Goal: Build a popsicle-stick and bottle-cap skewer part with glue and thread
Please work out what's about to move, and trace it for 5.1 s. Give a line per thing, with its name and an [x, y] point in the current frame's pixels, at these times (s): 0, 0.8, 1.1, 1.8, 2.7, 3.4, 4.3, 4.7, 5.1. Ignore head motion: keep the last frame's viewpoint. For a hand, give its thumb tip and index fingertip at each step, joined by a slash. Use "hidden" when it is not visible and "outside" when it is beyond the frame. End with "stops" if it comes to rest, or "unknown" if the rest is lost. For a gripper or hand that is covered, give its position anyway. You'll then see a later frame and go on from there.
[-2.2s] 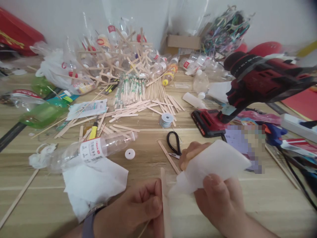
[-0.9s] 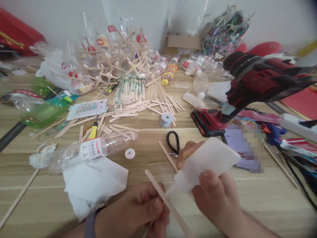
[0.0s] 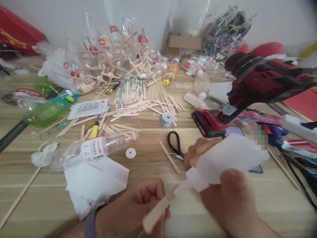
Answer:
small white glue bottle: [225, 161] [214, 172] [219, 173] [183, 139] [152, 124] stops
bamboo skewer with popsicle-stick blade: [161, 207] [166, 203] [164, 206] [155, 188] [148, 177] [156, 191] [158, 179] [159, 189] [156, 197]
wooden popsicle stick: [169, 157] [169, 157] [169, 157] [169, 157] [169, 157] [167, 146] [157, 156] [154, 159] [158, 167]
left hand: [165, 205]/[156, 210] [164, 206]/[157, 209] [166, 202]/[156, 208] [156, 187]/[158, 204] [148, 176]/[149, 193] [156, 179]/[163, 197] [156, 171]/[160, 193] [158, 176]/[159, 203] [162, 185]/[157, 218]
right hand: [224, 168]/[198, 163] [216, 187]/[190, 167] [211, 186]/[190, 166] [178, 122]/[171, 126] [161, 121]/[161, 133] [177, 161]/[175, 166] [172, 176]/[167, 178] [174, 183]/[165, 188] [177, 202]/[166, 201]

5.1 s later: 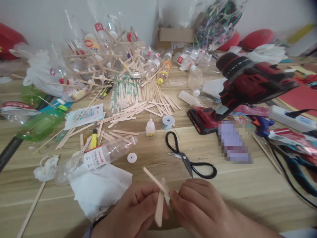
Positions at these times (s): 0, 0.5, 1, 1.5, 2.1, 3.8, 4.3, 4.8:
bamboo skewer with popsicle-stick blade: [160, 202] [164, 202] [165, 200] [166, 198] [167, 196] [151, 203] [142, 204] [141, 199]
wooden popsicle stick: [159, 185] [161, 186] [161, 184] [162, 184] [161, 183] [149, 196] [143, 199] [140, 195]
left hand: [164, 192]/[162, 218] [170, 192]/[165, 222] [169, 190]/[165, 214] [170, 189]/[163, 210] [167, 192]/[154, 211] [155, 204]/[144, 226] [143, 202]/[137, 232] [142, 194]/[137, 222]
right hand: [178, 205]/[169, 204] [180, 208]/[174, 214] [179, 200]/[175, 215] [178, 197]/[174, 211] [178, 198]/[174, 212] unknown

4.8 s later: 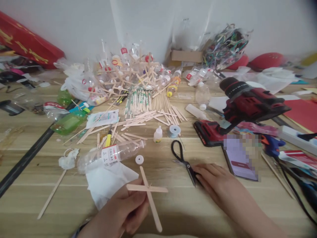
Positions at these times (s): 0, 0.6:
bamboo skewer with popsicle-stick blade: [149, 191] [148, 182]
wooden popsicle stick: [148, 188] [147, 180]
black scissors: [190, 169] [206, 182]
left hand: [150, 185]/[143, 210] [149, 178]/[155, 179]
right hand: [200, 176]/[191, 171] [205, 187]/[206, 197]

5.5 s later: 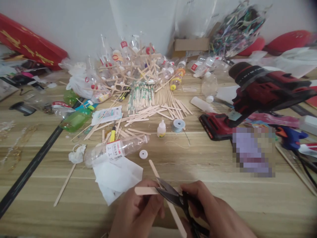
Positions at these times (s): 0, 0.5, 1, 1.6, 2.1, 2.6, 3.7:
wooden popsicle stick: [154, 190] [158, 197] [158, 194] [158, 193] [156, 196] [159, 191] [165, 196]
left hand: [167, 187]/[162, 207] [165, 193]/[163, 211] [165, 191]/[163, 211] [165, 189]/[161, 209] [169, 193]/[169, 209] [166, 190]/[168, 205] [169, 190]/[163, 209]

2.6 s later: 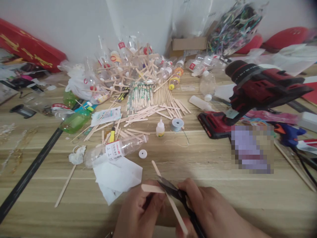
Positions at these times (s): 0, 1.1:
wooden popsicle stick: [158, 189] [163, 194]
left hand: [165, 188]/[167, 203] [167, 188]/[161, 207]
right hand: [183, 209]/[180, 202] [175, 220]/[184, 205]

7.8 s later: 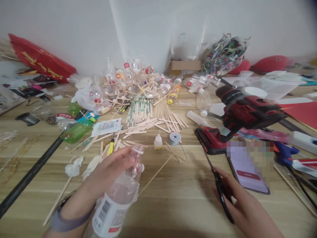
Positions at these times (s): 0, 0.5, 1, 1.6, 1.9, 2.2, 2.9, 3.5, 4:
black scissors: [220, 187] [196, 204] [197, 207] [198, 212] [201, 201] [192, 218] [194, 220] [209, 225] [182, 225]
clear plastic bottle with red and white label: [116, 202] [124, 221] outside outside [105, 237] [128, 228] [135, 225] [140, 236] [140, 235]
left hand: [136, 156]/[140, 158] [144, 170]/[155, 177] [105, 182]/[119, 189] [107, 188]/[118, 194] [128, 170]/[137, 177] [155, 178]/[156, 178] [158, 181]/[161, 172] [165, 188]/[166, 190] [160, 183]/[162, 194]
right hand: [213, 189]/[208, 170] [190, 213]/[182, 180] unknown

